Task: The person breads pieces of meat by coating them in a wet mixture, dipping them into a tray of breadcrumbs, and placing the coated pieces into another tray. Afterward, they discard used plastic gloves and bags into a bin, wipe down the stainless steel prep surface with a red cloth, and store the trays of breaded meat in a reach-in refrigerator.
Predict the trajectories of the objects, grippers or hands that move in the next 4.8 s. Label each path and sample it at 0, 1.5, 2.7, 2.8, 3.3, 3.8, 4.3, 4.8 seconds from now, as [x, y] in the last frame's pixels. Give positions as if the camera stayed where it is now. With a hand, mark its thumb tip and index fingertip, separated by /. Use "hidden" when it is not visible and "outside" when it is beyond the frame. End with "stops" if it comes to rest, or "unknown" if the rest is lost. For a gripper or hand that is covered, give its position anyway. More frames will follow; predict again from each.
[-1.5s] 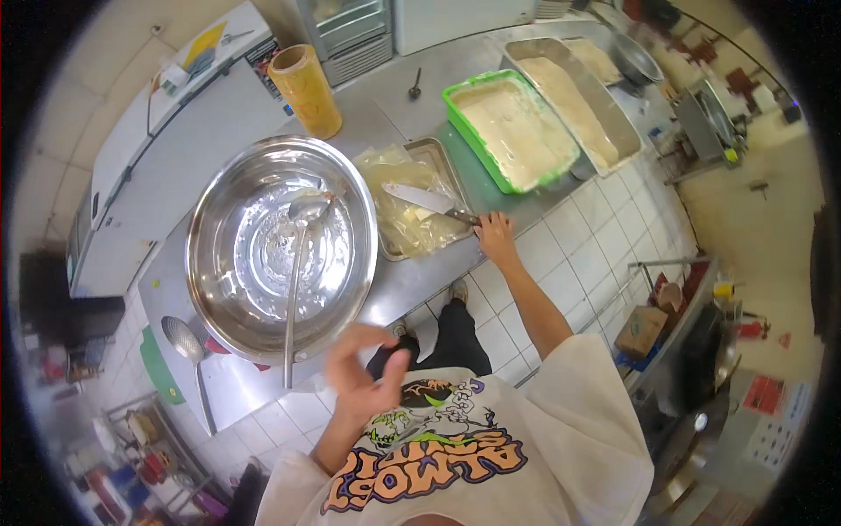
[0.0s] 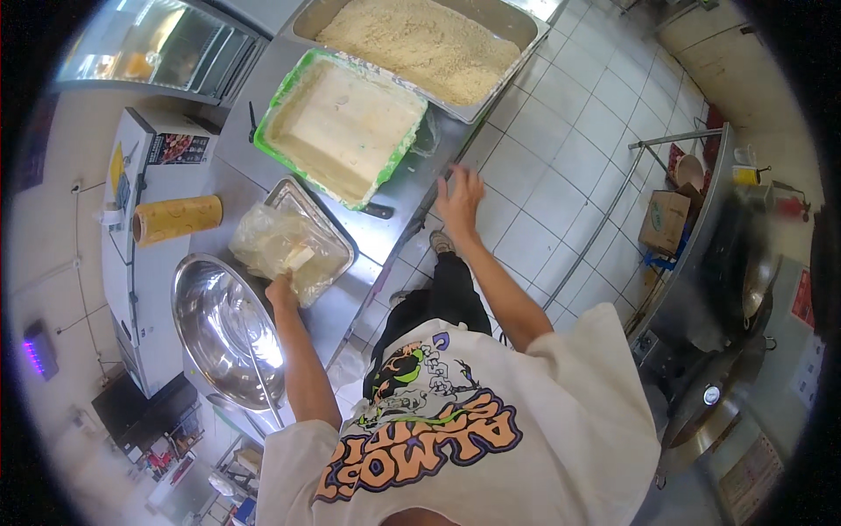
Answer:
yellow-stained plastic bag: [282, 246] [215, 486] [246, 520] [245, 517] [236, 485] [224, 428] [229, 411] [230, 404]
clear plastic glove: [423, 135] [263, 355] [254, 421] [255, 415] [242, 426] [199, 430] stops
green trash bin lid: [234, 422] [234, 422] [234, 422] [232, 417] [232, 430] [202, 431] [203, 432] [198, 425]
left hand: [288, 268]/[287, 272] [243, 479]/[235, 476] [267, 520]/[266, 520] [264, 517]/[263, 517] [253, 486]/[251, 486] [237, 430]/[237, 425] [240, 408]/[235, 403] [241, 401]/[241, 398]
right hand: [440, 183]/[453, 165] [266, 341]/[268, 333] [255, 419]/[255, 414] [256, 413]/[256, 408] [241, 420]/[241, 416] [196, 430]/[197, 423] stops

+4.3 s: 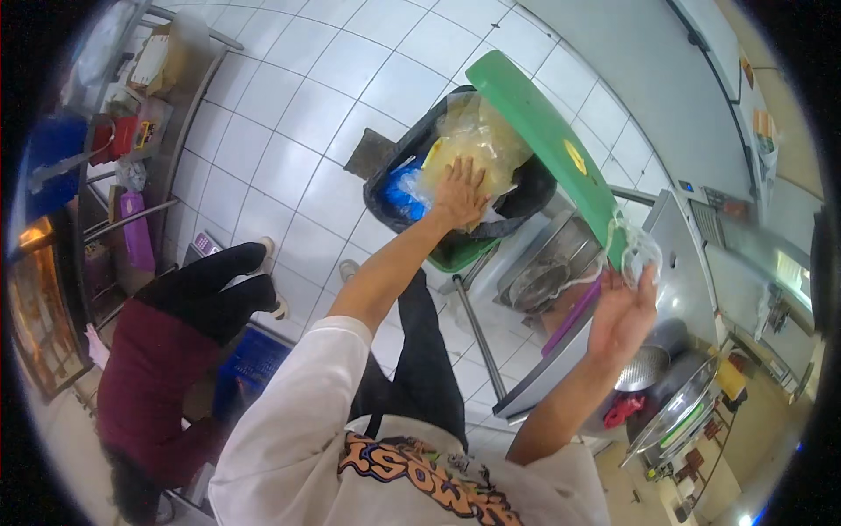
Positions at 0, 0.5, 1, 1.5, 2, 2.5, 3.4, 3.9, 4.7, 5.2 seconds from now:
red cloth: [623, 409] [623, 409] [623, 409] [623, 409] [623, 409] [608, 406] [633, 426] stops
clear plastic glove: [637, 254] [655, 254] hidden hidden hidden hidden hidden hidden hidden hidden
green trash bin lid: [549, 145] [578, 133] [463, 179] [463, 179] [463, 179] [463, 179] hidden hidden hidden hidden
deep steel pan of breadcrumbs: [685, 427] [685, 427] [685, 427] [685, 427] [685, 427] [685, 427] [685, 427] [677, 437] [614, 485] [626, 464]
left hand: [487, 195]/[485, 169] [492, 191]/[483, 175] [333, 312]/[324, 293] [464, 441]/[480, 428] [597, 429]/[619, 415] [606, 410]/[614, 398] [633, 426]/[641, 421] [632, 426]/[636, 420] [637, 428]/[642, 422] [642, 429]/[648, 422]
right hand: [655, 272]/[648, 251] [659, 282]/[656, 256] [418, 292]/[410, 287] [488, 410]/[464, 385] outside/[525, 516] [530, 517]/[533, 508] [643, 471]/[641, 464] [651, 448]/[652, 444] [586, 496]/[581, 493] [601, 475]/[597, 471]

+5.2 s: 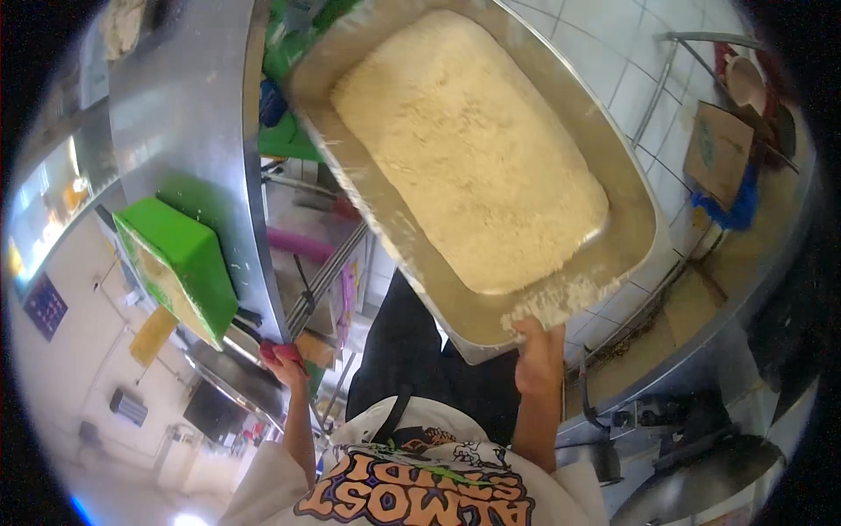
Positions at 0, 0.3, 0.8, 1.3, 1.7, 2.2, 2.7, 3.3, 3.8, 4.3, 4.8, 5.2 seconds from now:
red cloth: [281, 354] [281, 355] [281, 366] [283, 364] [281, 365] [279, 368] [278, 362] [285, 344] [261, 327] [280, 313] [265, 267] [239, 129]
deep steel pan of breadcrumbs: [473, 171] [387, 128] [292, 115] [298, 117] [296, 123] [297, 111] [297, 111] hidden hidden hidden hidden hidden
left hand: [270, 349]/[258, 349] [273, 350]/[260, 349] [275, 355]/[262, 354] [274, 357]/[260, 357] [273, 358]/[256, 359] [271, 359]/[259, 358] [271, 358]/[263, 357] [278, 341]/[274, 340] [269, 324]/[265, 328] [285, 312]/[277, 315] [262, 269]/[263, 280] [242, 98]/[236, 107]
right hand: [521, 320]/[532, 295] [434, 237]/[435, 209] [321, 161]/[348, 128] [325, 167]/[352, 130] [318, 172]/[347, 139] [343, 183]/[377, 165] [429, 219]/[450, 207] [414, 228]/[416, 215] [383, 252]/[393, 233] [425, 189]/[435, 174] [484, 16]/[491, 19] [535, 4]/[542, 11]

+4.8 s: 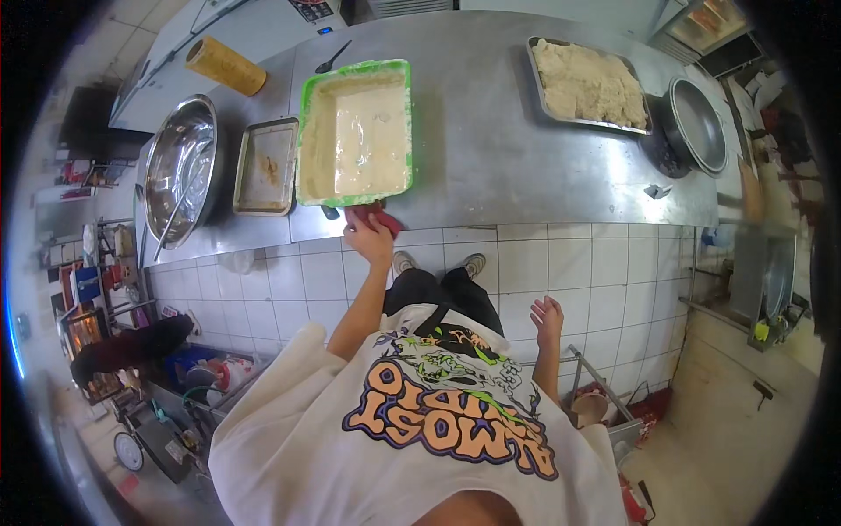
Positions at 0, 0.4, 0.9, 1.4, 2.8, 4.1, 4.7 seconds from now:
red cloth: [376, 218] [482, 207] [513, 186] [429, 87] [515, 161] [557, 154] [573, 156]
left hand: [374, 217]/[358, 214] [500, 207]/[491, 195] [484, 184]/[490, 177] [366, 205]/[363, 212] [596, 186]/[587, 172] [452, 224]/[450, 227] [593, 169]/[592, 170]
right hand: [547, 298]/[545, 297] [558, 316]/[556, 315] [496, 205]/[515, 183] [429, 103]/[431, 85] [516, 191]/[514, 180] [581, 163]/[577, 146] [647, 323]/[644, 321]

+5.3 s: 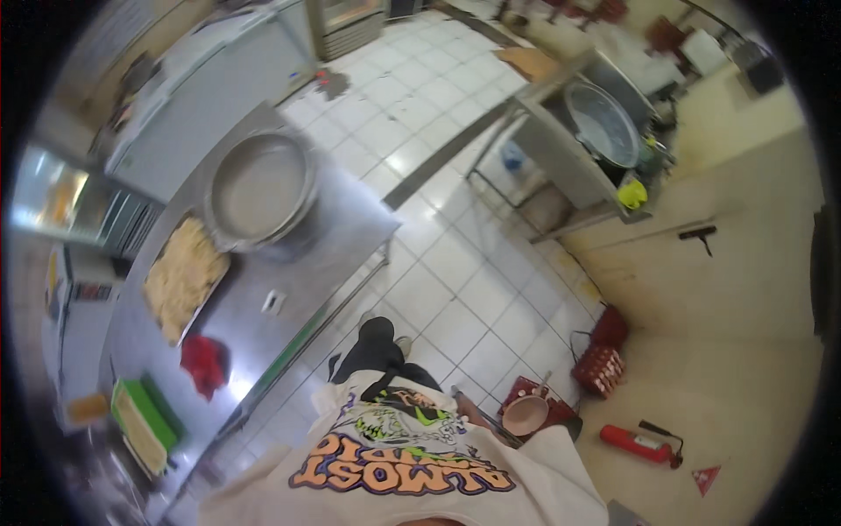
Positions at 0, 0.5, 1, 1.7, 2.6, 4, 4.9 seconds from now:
glass refrigerator door: [66, 197] [66, 197] [66, 197] [66, 197] [66, 197] [59, 232] [65, 268]
left hand: [339, 394]/[336, 392] [399, 293]/[392, 295] [421, 232]/[418, 241] [347, 148]/[352, 151] [291, 134]/[294, 129] [152, 276]/[154, 273] [134, 323]/[136, 321]
right hand: [454, 397]/[456, 398] [536, 310]/[534, 312] [514, 208]/[514, 211] [407, 73]/[408, 77] [232, 89]/[234, 92] [49, 246]/[50, 239] [73, 272]/[75, 268]

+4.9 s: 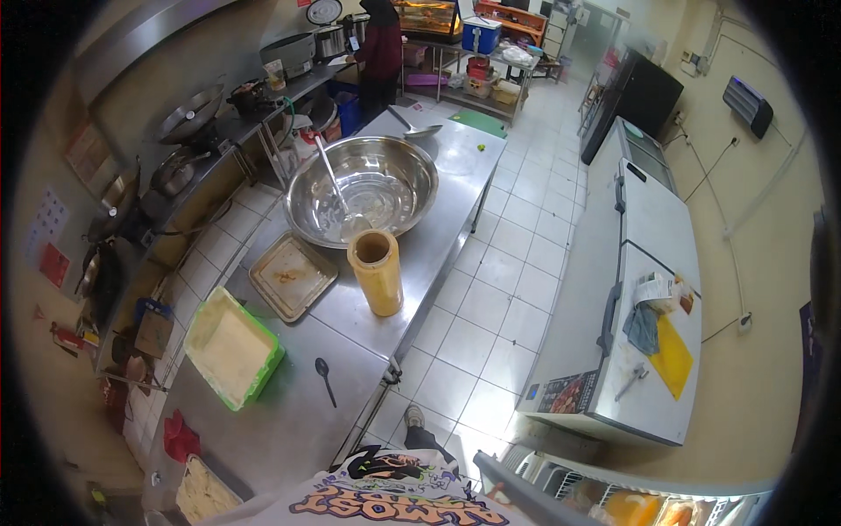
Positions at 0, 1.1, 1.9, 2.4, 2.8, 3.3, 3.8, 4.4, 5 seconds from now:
tray of breaded meat: [206, 493] [206, 493] [208, 509] [222, 497] [220, 504] [223, 511] outside outside outside
glass refrigerator door: [526, 493] hidden hidden hidden outside stops
left hand: [321, 453]/[319, 456] outside outside outside [164, 517]/[178, 520] [151, 464]/[163, 462] [179, 456]/[189, 466] outside outside
right hand: [535, 470]/[541, 472] [437, 449]/[446, 445] [216, 466]/[232, 477] [235, 459]/[257, 476] [265, 472]/[272, 483] outside outside outside [193, 507]/[211, 508]

